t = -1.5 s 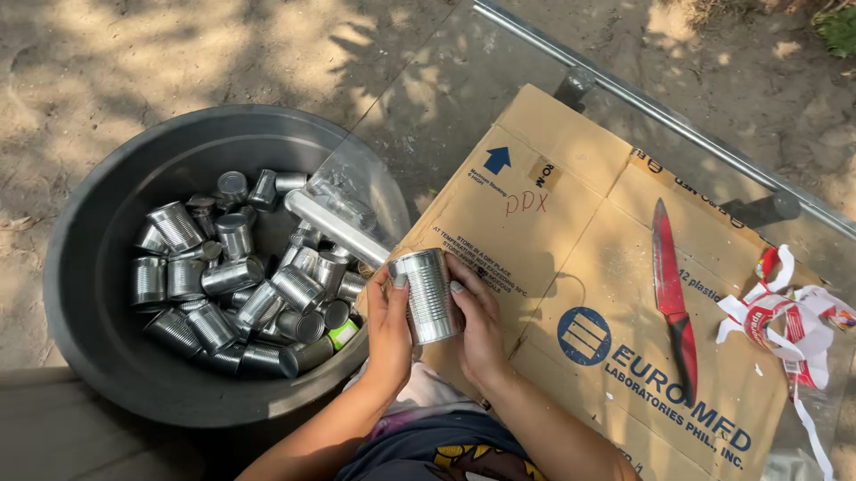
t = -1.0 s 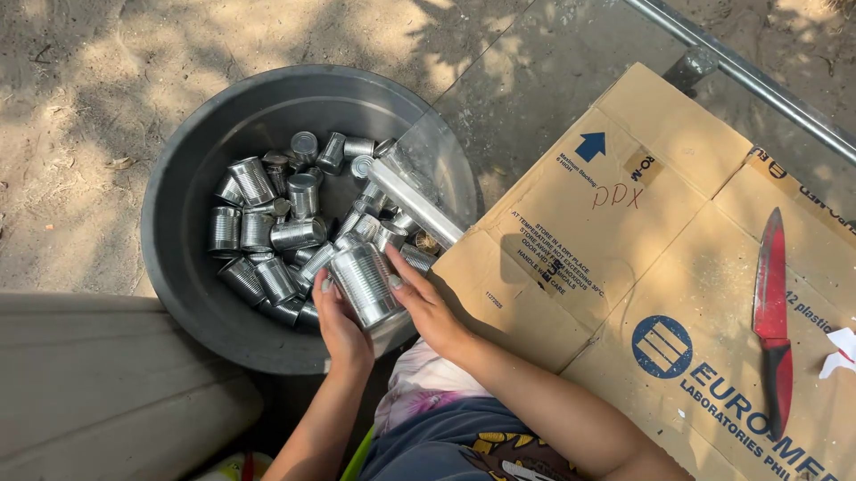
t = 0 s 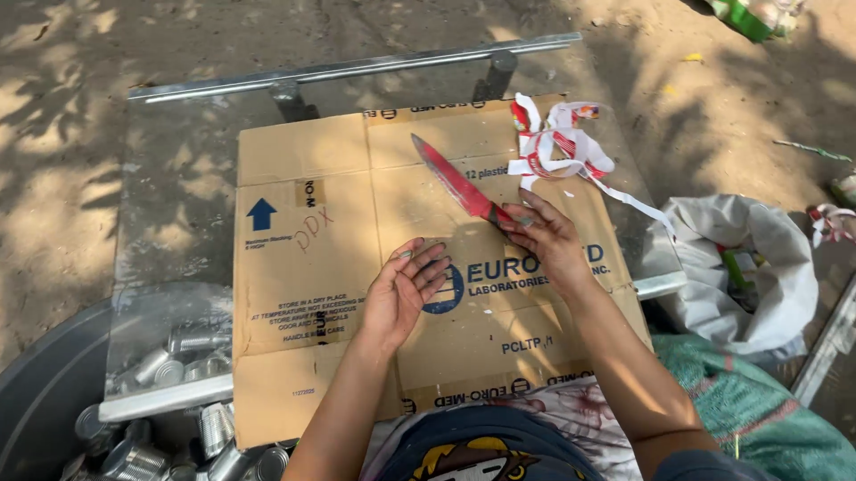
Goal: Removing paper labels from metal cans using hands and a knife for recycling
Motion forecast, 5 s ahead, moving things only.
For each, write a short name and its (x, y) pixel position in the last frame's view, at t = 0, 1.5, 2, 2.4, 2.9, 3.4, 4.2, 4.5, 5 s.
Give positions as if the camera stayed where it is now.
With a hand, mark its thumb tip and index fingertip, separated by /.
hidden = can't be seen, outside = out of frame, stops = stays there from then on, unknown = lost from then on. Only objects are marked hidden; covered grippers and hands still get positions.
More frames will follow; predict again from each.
can with yellow and blue paper label: hidden (699, 360) (666, 354) (656, 358) (647, 306) (382, 196) (379, 204) (374, 205) (368, 215)
left hand: (404, 258)/(419, 240) (671, 326)/(658, 322) (656, 327)/(647, 328) (654, 336)/(645, 335) (650, 285)/(618, 272) (358, 183)/(349, 176) (359, 208)/(355, 182) (356, 208)/(350, 182) (347, 207)/(363, 185)
right hand: (527, 226)/(525, 192) (726, 354)/(721, 347) (689, 381)/(688, 372) (649, 373)/(681, 360) (659, 317)/(664, 283) (382, 219)/(402, 165) (376, 230)/(383, 168) (375, 228)/(384, 173) (365, 214)/(378, 185)

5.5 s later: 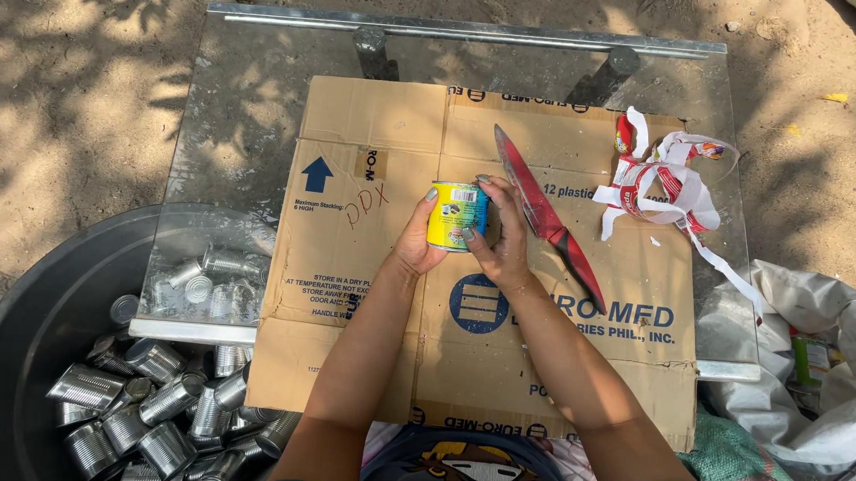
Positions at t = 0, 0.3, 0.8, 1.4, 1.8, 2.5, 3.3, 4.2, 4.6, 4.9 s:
can with yellow and blue paper label: (456, 216) (459, 216) (466, 218) (469, 223) (469, 223) (479, 232) (480, 230) (480, 218) stops
left hand: (432, 194)/(456, 189) (442, 193)/(463, 180) (461, 202)/(461, 180) (472, 207)/(464, 186) (474, 209)/(464, 187) (480, 211)/(478, 186) (481, 211)/(477, 184) (468, 208)/(459, 182) stops
right hand: (462, 229)/(479, 179) (462, 234)/(476, 178) (466, 225)/(478, 190) (474, 228)/(488, 206) (478, 226)/(491, 212) (502, 217)/(507, 218) (501, 215)/(506, 209) (508, 210)/(510, 193) (484, 213)/(505, 191) (487, 213)/(508, 190)

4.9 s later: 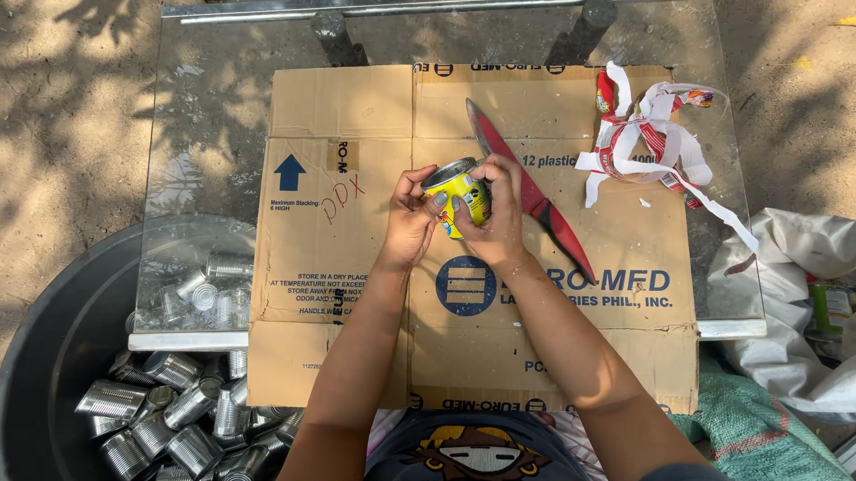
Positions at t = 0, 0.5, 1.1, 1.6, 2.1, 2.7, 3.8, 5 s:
left hand: (445, 195)/(433, 168) (446, 198)/(433, 167) (449, 205)/(438, 169) (455, 207)/(445, 174) (443, 196)/(443, 173) (442, 195)/(445, 173) (462, 222)/(445, 158) (463, 221)/(449, 160)
right hand: (457, 198)/(474, 172) (458, 198)/(477, 176) (476, 184)/(481, 180) (488, 179)/(486, 185) (494, 179)/(491, 185) (485, 181)/(485, 189) (467, 189)/(488, 173) (499, 188)/(491, 184)

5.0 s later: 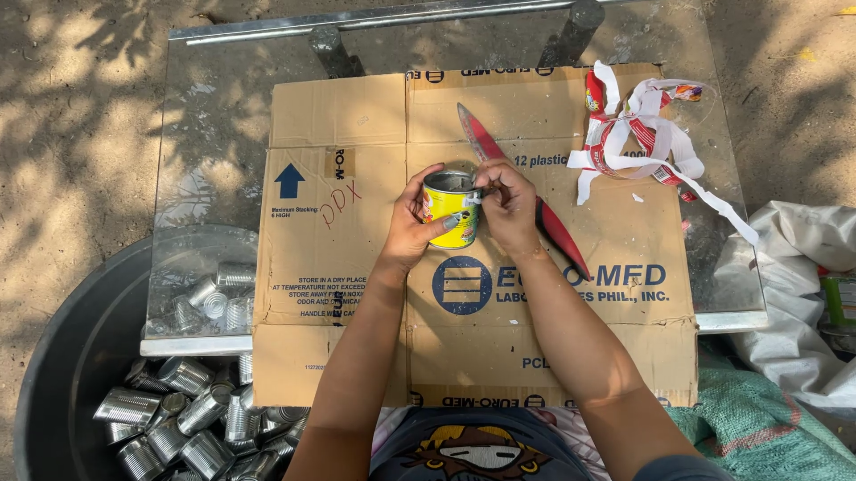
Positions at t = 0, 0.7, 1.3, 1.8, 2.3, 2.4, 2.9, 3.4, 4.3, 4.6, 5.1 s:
can with yellow and blue paper label: (451, 210) (444, 205) (443, 204) (443, 204) (444, 204) (443, 204) (443, 204) (441, 205) (439, 207) stops
left hand: (456, 223)/(440, 165) (456, 222)/(426, 166) (461, 226)/(422, 166) (462, 230)/(423, 169) (459, 227)/(424, 165) (458, 227)/(424, 165) (454, 218)/(427, 162) (445, 217)/(427, 164) (444, 216)/(434, 185) (427, 208)/(424, 177) (423, 206)/(423, 181)
right hand: (488, 191)/(479, 186) (465, 186)/(474, 182) (483, 180)/(473, 184) (474, 183)/(475, 188) stops

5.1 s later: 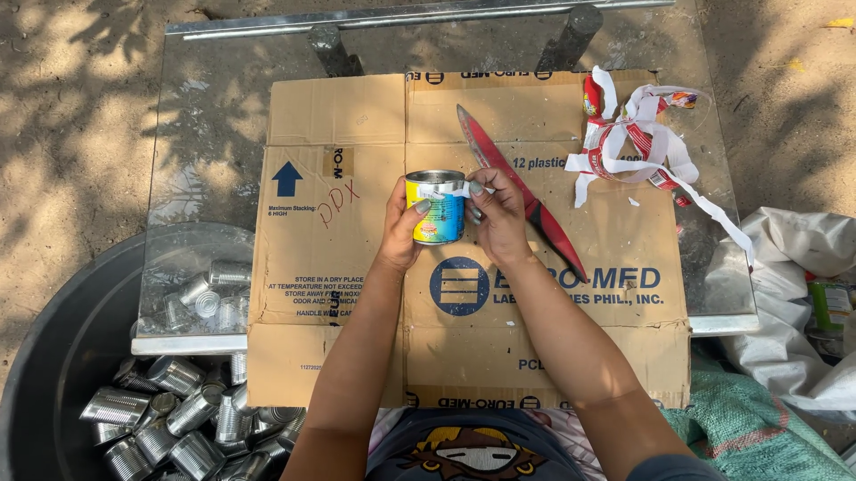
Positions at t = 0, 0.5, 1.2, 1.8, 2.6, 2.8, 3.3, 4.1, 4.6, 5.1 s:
left hand: (424, 206)/(424, 181) (427, 208)/(425, 180) (442, 217)/(430, 187) (429, 208)/(428, 187) (444, 219)/(429, 187) (450, 225)/(434, 187) (448, 223)/(429, 189) (446, 215)/(428, 189) (440, 212)/(428, 178) (451, 226)/(431, 188)
right hand: (472, 183)/(473, 183) (484, 182)/(486, 181) (472, 188)/(478, 193) (470, 192)/(473, 204) (448, 215)/(473, 187) (467, 190)/(471, 197) (469, 190)/(472, 196) (472, 190)/(480, 196) (467, 194)/(475, 200) (452, 199)/(465, 205)

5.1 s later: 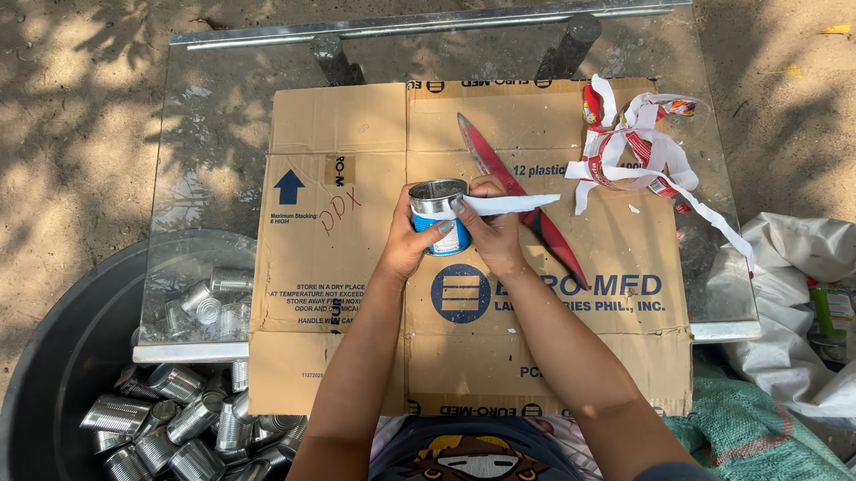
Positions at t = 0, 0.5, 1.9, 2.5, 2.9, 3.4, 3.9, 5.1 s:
left hand: (453, 228)/(433, 190) (449, 231)/(440, 196) (444, 219)/(425, 173) (454, 222)/(435, 184) (459, 227)/(433, 178) (453, 222)/(433, 192) (458, 225)/(439, 198) (454, 222)/(443, 193)
right hand: (454, 201)/(467, 207) (470, 199)/(478, 208) (470, 193)/(474, 204) (468, 193)/(480, 196) (472, 194)/(477, 207) (469, 193)/(472, 197) (474, 199)/(477, 202) (475, 195)/(479, 201)

